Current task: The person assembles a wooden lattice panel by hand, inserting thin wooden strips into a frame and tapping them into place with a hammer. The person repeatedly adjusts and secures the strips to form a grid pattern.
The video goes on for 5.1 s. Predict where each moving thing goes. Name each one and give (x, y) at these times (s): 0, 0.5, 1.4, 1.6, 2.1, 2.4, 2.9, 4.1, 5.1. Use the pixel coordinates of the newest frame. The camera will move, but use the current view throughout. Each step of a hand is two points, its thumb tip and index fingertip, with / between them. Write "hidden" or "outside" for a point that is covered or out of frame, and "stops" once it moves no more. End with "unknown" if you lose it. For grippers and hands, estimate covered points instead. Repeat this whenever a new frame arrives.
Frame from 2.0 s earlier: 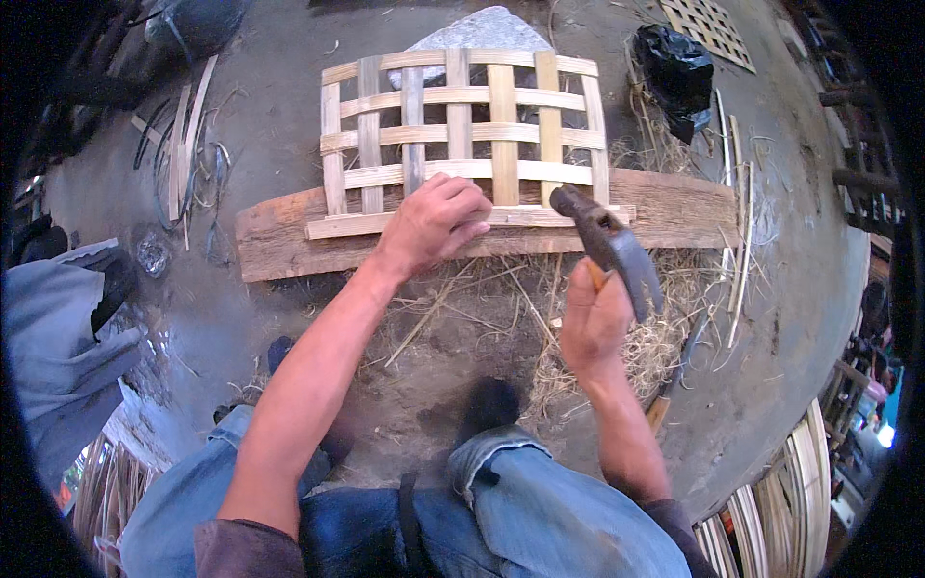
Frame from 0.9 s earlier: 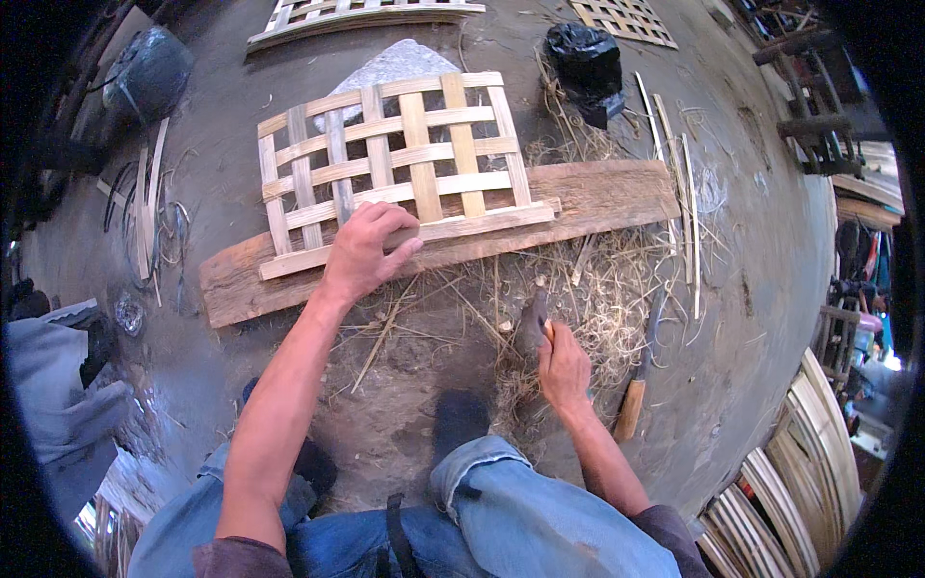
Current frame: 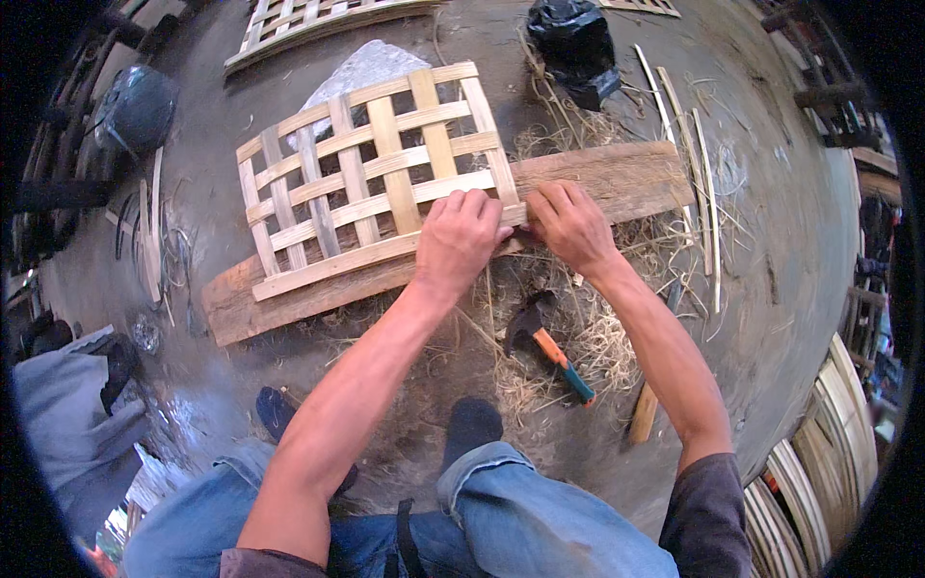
woven bamboo lattice panel: (376, 173) (374, 173) (374, 185) (352, 186) (377, 175) (375, 174) (375, 173) (349, 154) (364, 192)
left hand: (507, 232)/(493, 213) (509, 237)/(496, 215) (519, 241)/(502, 221) (508, 237)/(491, 218) (514, 240)/(503, 217) (505, 229)/(495, 209) (504, 230)/(495, 204) (231, 252)/(239, 243) (219, 245)/(202, 227)
right hand: (534, 218)/(535, 203) (578, 130)/(584, 111) (582, 65)/(593, 54) (571, 59)/(585, 47) (603, 50)/(605, 45) (585, 220)/(587, 216) outside (497, 154)/(507, 142) (543, 208)/(547, 181)

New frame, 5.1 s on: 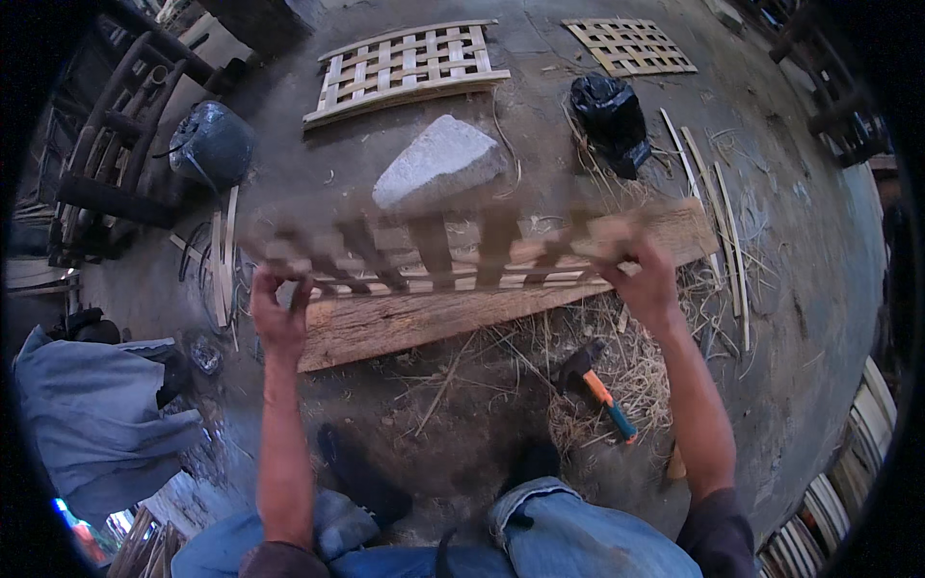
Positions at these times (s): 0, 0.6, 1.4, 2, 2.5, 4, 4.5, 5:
woven bamboo lattice panel: (448, 250) (438, 247) (435, 238) stops
left hand: (309, 283)/(293, 265) (359, 284)/(343, 258) (531, 304)/(528, 284) (530, 303)/(529, 284) (532, 303)/(528, 285) stops
right hand: (590, 265)/(593, 243) (561, 280)/(569, 251) (564, 296)/(560, 279) (563, 299)/(557, 281) (563, 298)/(558, 282) (566, 299)/(560, 283) (564, 303)/(562, 280) outside

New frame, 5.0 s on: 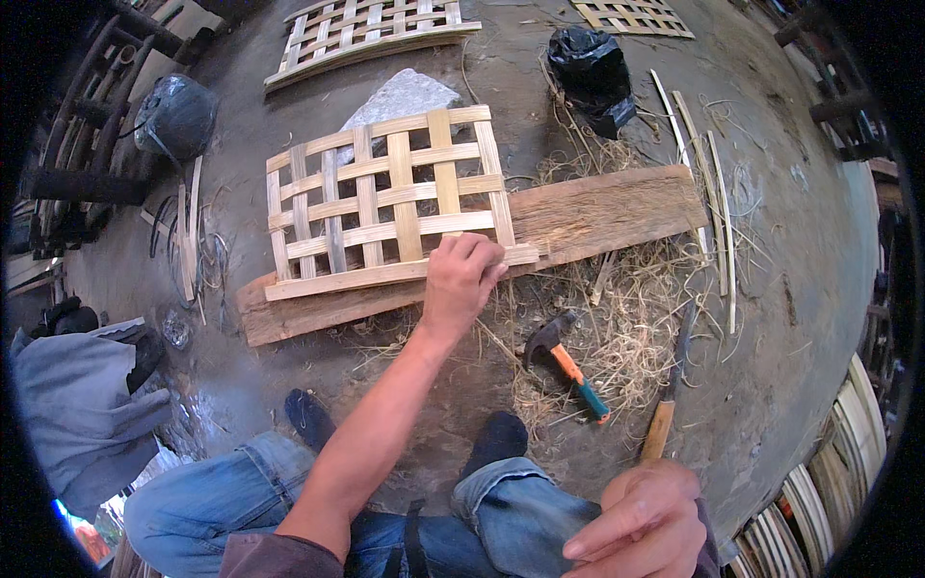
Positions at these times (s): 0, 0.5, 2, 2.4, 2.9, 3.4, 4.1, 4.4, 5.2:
claw hammer with orange and teal handle: (567, 364) (567, 364) (567, 364) (567, 364) (567, 364) (565, 359) (548, 288) stops
left hand: (500, 270)/(498, 255) (499, 269)/(496, 257) (499, 267)/(496, 247) (499, 265)/(499, 239) (500, 262)/(502, 233) (502, 262)/(504, 236) (501, 263)/(501, 236) stops
right hand: outside (546, 485)/(543, 482) (520, 261)/(517, 254) (524, 263)/(516, 254) (526, 265)/(520, 254) (566, 371)/(573, 353) (544, 298)/(550, 286) stops

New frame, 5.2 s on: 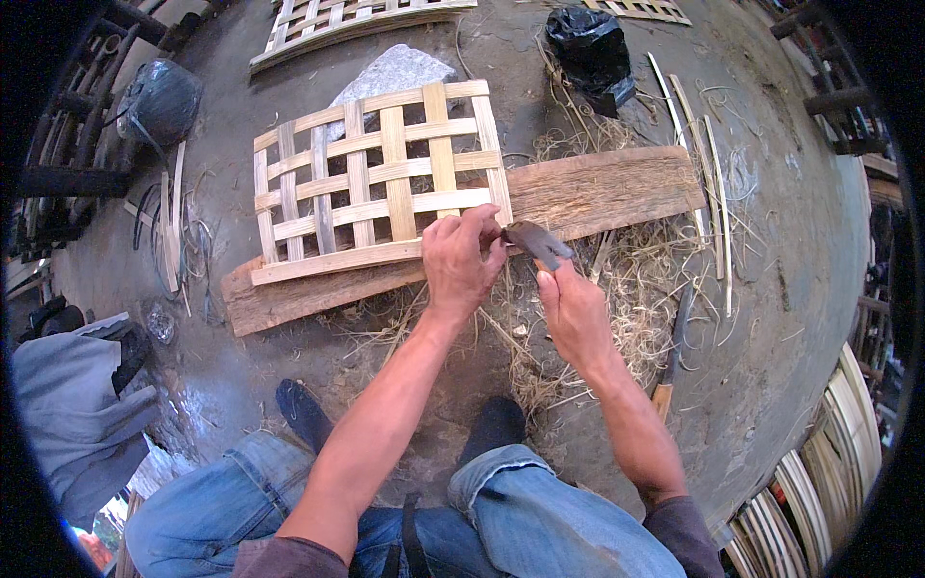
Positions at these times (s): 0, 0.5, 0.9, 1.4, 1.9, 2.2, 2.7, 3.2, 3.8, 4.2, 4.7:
claw hammer with orange and teal handle: (548, 266) (604, 202) (603, 206) (603, 206) (603, 206) (603, 206) (603, 206) (599, 202) (557, 266) (545, 265) (572, 290)
left hand: (496, 241)/(494, 207) (475, 251)/(471, 217) (490, 252)/(484, 226) (490, 247)/(482, 227) (489, 247)/(481, 225) (489, 248)/(484, 226) (491, 250)/(484, 232) stops
right hand: (545, 273)/(547, 263) (588, 202)/(599, 183) (517, 249)/(520, 215) (520, 240)/(525, 227) (521, 239)/(523, 229) (521, 240)/(523, 227) (524, 243)/(524, 228) (601, 222)/(612, 199) (556, 286)/(556, 270) (544, 283)/(551, 277) (551, 298)/(559, 288)

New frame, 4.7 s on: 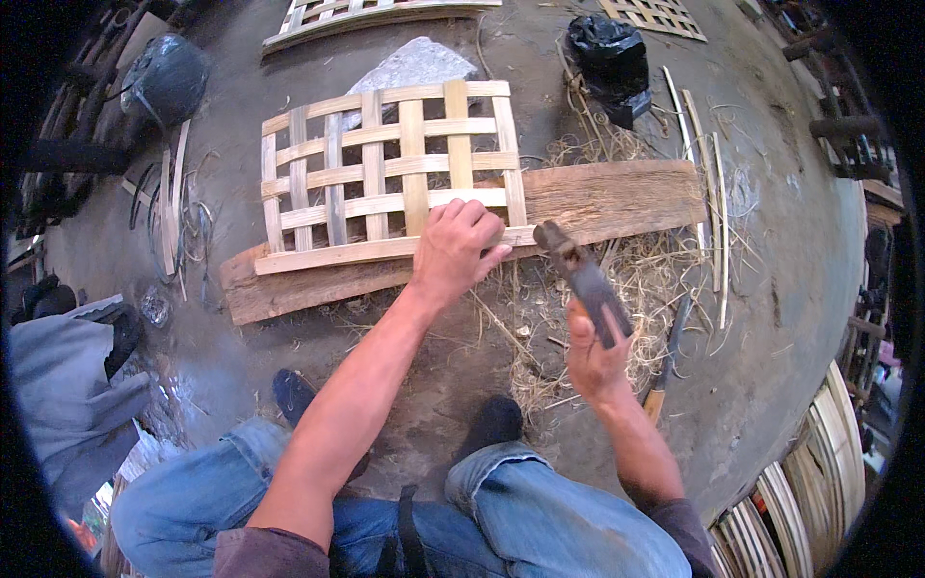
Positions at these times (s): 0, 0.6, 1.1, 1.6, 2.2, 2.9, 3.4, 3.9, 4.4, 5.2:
woven bamboo lattice panel: (393, 172) (393, 170) (396, 171) (398, 172) (404, 173) (394, 176) (376, 169) (407, 261) (428, 278) (428, 281)
claw hammer with orange and teal handle: (585, 299) (593, 312) (581, 278) (565, 267) (629, 197) (629, 208) stops
left hand: (503, 252)/(492, 236) (504, 251)/(496, 233) (505, 252)/(497, 234) (503, 250)/(496, 231) (464, 226)/(455, 191) (273, 190)/(285, 191) (226, 207)/(235, 205) (240, 276)/(241, 266) (340, 273)/(349, 257) (482, 221)/(486, 186)
right hand: (562, 305)/(568, 295) (556, 308)/(554, 294) (557, 287)/(559, 278) (555, 278)/(562, 286) (622, 205)/(637, 206) (518, 155)/(517, 147) (531, 164)/(529, 149) (571, 241)/(560, 242) (528, 286)/(529, 274) (528, 239)/(528, 218)

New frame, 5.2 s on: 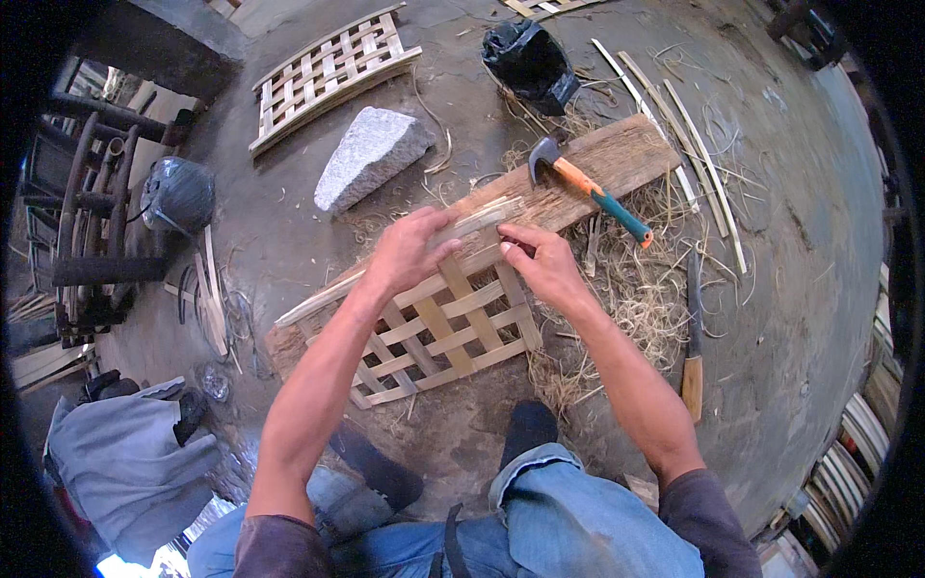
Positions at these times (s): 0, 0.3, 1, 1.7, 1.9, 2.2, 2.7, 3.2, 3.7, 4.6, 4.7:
woven bamboo lattice panel: (426, 311) (433, 329) (442, 356) (432, 295) (383, 203) (345, 138) (352, 135) (365, 141) (355, 152) (330, 150) (344, 176)
left hand: (458, 246)/(454, 215) (449, 257)/(446, 219) (409, 267)/(407, 227) (336, 197)/(339, 173) (223, 166)/(226, 133) (168, 187)/(165, 158) (233, 166)/(229, 149) (234, 189)/(222, 160) (239, 188)/(229, 157) (175, 155)/(178, 137) (194, 160)/(200, 145)
right hand: (504, 248)/(501, 231) (499, 252)/(496, 236) (490, 242)/(468, 244) (540, 256)/(508, 256) (562, 131)/(522, 132) (718, 187)/(710, 187) (610, 246)/(613, 227) (515, 3)/(499, 2) (529, 9)/(506, 17) (556, 122)/(551, 93) (539, 176)/(526, 155)

